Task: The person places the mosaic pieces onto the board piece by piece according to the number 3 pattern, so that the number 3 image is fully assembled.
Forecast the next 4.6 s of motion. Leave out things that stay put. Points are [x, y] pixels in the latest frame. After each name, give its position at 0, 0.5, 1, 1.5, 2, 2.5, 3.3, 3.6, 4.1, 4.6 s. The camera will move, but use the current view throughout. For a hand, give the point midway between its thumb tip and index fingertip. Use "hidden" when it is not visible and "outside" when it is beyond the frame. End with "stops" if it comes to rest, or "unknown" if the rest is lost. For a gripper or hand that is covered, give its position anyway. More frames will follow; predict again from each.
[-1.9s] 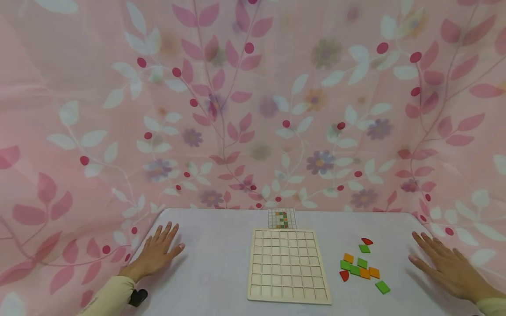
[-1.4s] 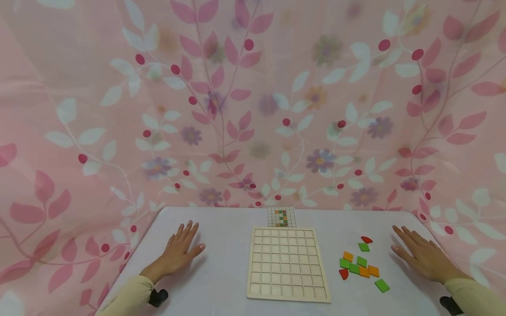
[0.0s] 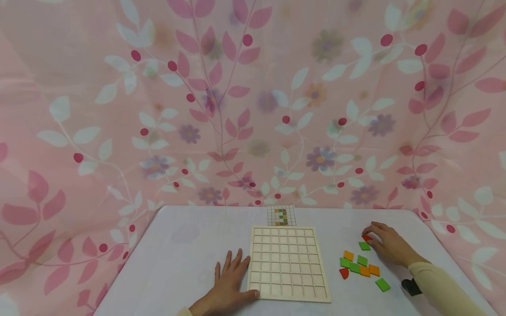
red quarter-circle mosaic tile: [367, 239] [368, 238] [366, 236] [359, 232] [347, 232] [325, 236] [302, 235] [297, 236] [294, 238] [293, 239]
right hand: [366, 242] [367, 243] [365, 242] [357, 236] [344, 237] [323, 239] [299, 240] [294, 241] [291, 242] [289, 241]

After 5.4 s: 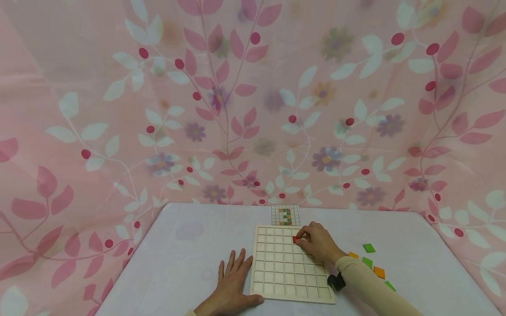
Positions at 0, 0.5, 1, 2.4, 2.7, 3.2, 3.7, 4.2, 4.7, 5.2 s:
green square mosaic tile: [368, 248] [368, 248] [368, 248] [368, 248] [368, 248] [368, 248] [370, 249] [367, 247] [355, 240] [334, 235]
right hand: [295, 241] [295, 241] [297, 240] [362, 240] [368, 246] [372, 252] [373, 252] [370, 251] [356, 244] [336, 238]

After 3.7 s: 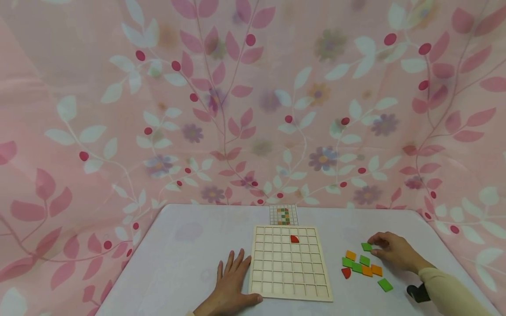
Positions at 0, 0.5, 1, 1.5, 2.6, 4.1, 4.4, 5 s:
green square mosaic tile: [367, 247] [364, 245] [352, 239] [331, 233] [296, 231] [286, 237] stops
right hand: [370, 250] [367, 249] [353, 242] [333, 236] [299, 233] [287, 240] stops

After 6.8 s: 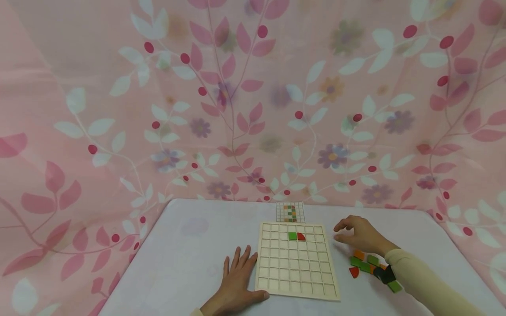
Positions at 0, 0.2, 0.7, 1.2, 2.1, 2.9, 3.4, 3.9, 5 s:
orange square mosaic tile: [359, 255] [359, 255] [359, 255] [360, 254] [359, 252] [349, 241] [331, 234] [317, 230] [295, 228]
right hand: [334, 237] [344, 243] [362, 256] [362, 259] [361, 256] [351, 244] [333, 236] [318, 232] [297, 230]

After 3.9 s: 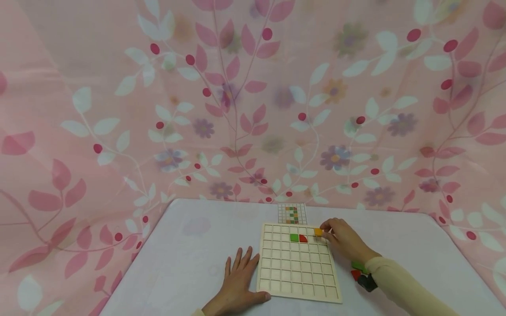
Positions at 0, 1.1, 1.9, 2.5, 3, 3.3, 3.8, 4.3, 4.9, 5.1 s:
orange square mosaic tile: [319, 232] [297, 229] [290, 232] [288, 235] stops
right hand: [320, 233] [299, 231] [291, 234] [290, 236] [287, 237] stops

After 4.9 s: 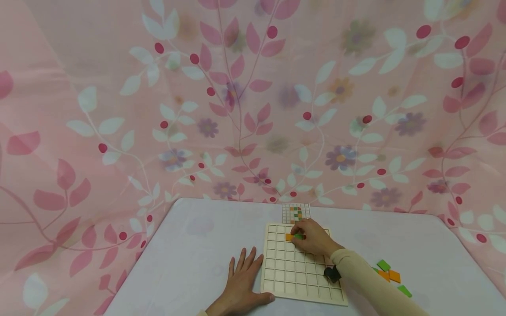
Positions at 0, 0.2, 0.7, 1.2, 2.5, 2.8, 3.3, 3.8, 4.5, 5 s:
green square mosaic tile: [383, 265] [383, 265] [383, 265] [383, 265] [383, 265] [383, 265] [384, 263] [385, 261] [385, 260] [374, 253]
right hand: [290, 239] [290, 239] [296, 234] [324, 232] [386, 265] [387, 268] [388, 267] [387, 267] [388, 266] [376, 258]

